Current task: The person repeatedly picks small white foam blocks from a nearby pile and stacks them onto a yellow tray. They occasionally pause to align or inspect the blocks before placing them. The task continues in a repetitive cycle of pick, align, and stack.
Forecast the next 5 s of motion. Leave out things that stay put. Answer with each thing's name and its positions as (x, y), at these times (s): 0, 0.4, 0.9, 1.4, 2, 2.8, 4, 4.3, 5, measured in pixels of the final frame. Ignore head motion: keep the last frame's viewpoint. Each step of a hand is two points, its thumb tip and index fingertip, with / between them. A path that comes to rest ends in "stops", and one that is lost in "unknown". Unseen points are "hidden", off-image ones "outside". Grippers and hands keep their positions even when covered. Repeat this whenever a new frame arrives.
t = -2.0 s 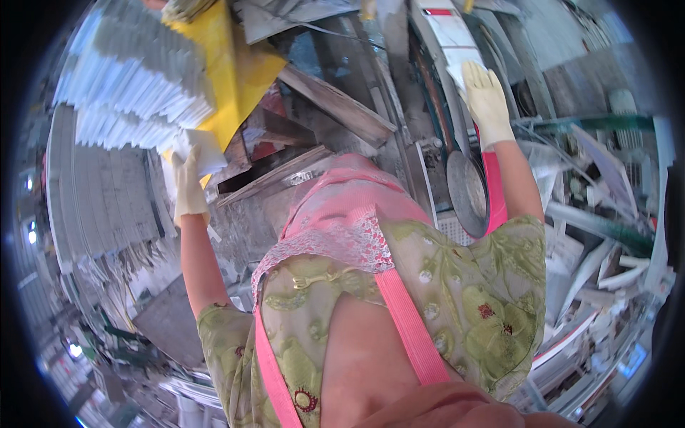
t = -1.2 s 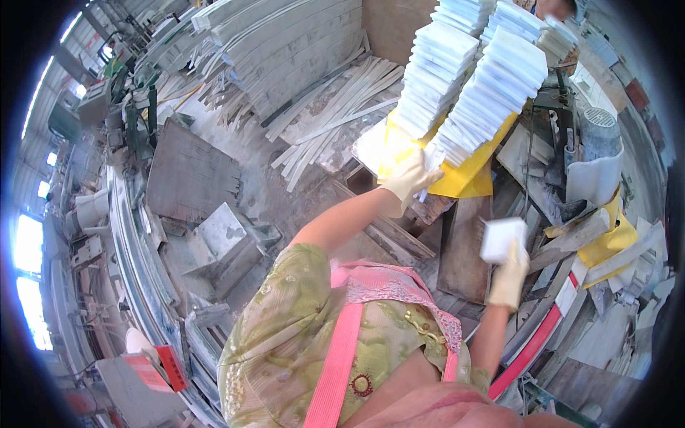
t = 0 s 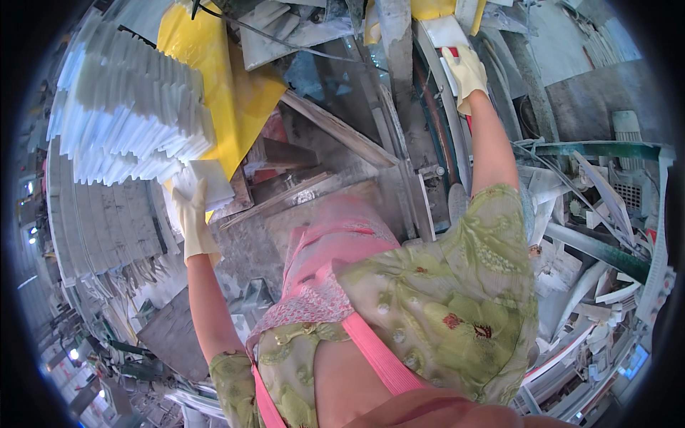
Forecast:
bundle of white square tiles: (208, 183) (207, 182) (208, 179) (188, 167) hidden hidden hidden (191, 179) (209, 175)
white square tile: (456, 73) (468, 107) (482, 82) (199, 171) hidden hidden hidden hidden hidden
white square tile: hidden hidden hidden hidden (420, 266) (414, 261) (461, 288) (389, 177) (232, 169)
left hand: (203, 178)/(180, 182) (201, 176)/(178, 178) (212, 169)/(191, 164) (181, 164)/(180, 161) unknown
right hand: (444, 52)/(459, 46) (462, 100)/(466, 77) (466, 95)/(467, 88) (191, 179)/(193, 167) (424, 262)/(418, 264) (411, 254)/(419, 263) (457, 304)/(469, 299) (413, 198)/(415, 170) (250, 157)/(248, 130)

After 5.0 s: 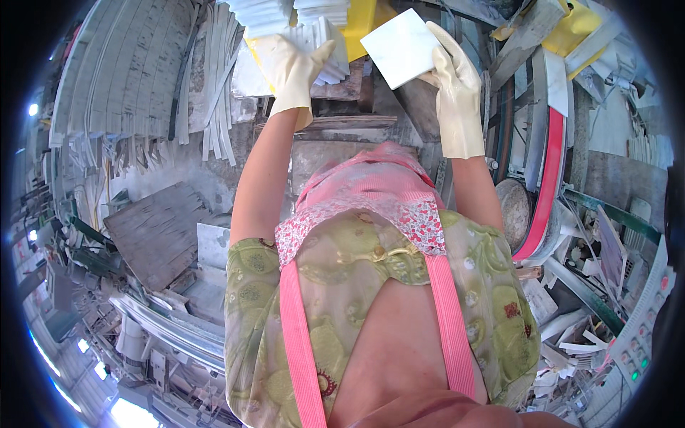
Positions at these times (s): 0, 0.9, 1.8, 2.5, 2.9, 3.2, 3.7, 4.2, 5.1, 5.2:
bundle of white square tiles: (319, 51) (315, 52) (316, 46) (285, 62) (289, 60) (283, 63) (270, 68) (262, 70) (280, 67) (282, 66)
white square tile: (402, 48) (339, 43) (334, 48) hidden hidden hidden hidden hidden hidden hidden
few overlapping white tiles: hidden hidden hidden hidden hidden (566, 113) (556, 117) (566, 103) (556, 76) (556, 75)
left hand: (328, 46)/(283, 39) (330, 49)/(285, 44) (345, 56)/(301, 35) (282, 73)/(236, 57) (255, 84)/(264, 56) (277, 84)/(244, 35) (264, 90)/(252, 47) (252, 92)/(242, 57) (273, 92)/(249, 49) (278, 92)/(252, 46)
right hand: (438, 49)/(432, 31) (350, 58)/(350, 49) (320, 75)/(336, 69) (319, 14)/(290, 25) (310, 25)/(290, 36) (292, 54)/(284, 33) (544, 137)/(556, 115) (552, 113)/(564, 100) (557, 107)/(553, 85) (556, 107)/(554, 86)

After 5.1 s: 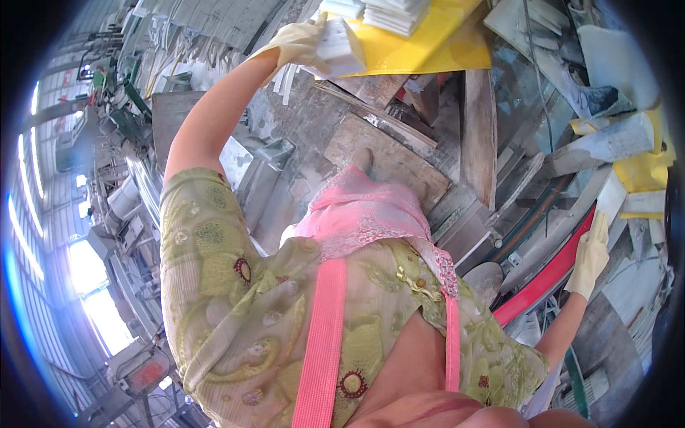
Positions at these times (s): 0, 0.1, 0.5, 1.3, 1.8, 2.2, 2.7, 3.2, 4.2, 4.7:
bundle of white square tiles: (339, 48) (340, 49) (356, 48) (206, 75) (194, 50) outside outside outside outside outside
few overlapping white tiles: (608, 205) (609, 204) (603, 221) outside outside outside outside outside outside outside
left hand: (321, 68)/(320, 20) (325, 70)/(322, 18) (344, 67)/(337, 26) (206, 83)/(191, 69) (189, 50)/(179, 43) outside outside outside outside outside
right hand: (590, 234)/(600, 211) (589, 234)/(600, 212) (612, 230)/(621, 222) outside outside outside outside outside outside outside

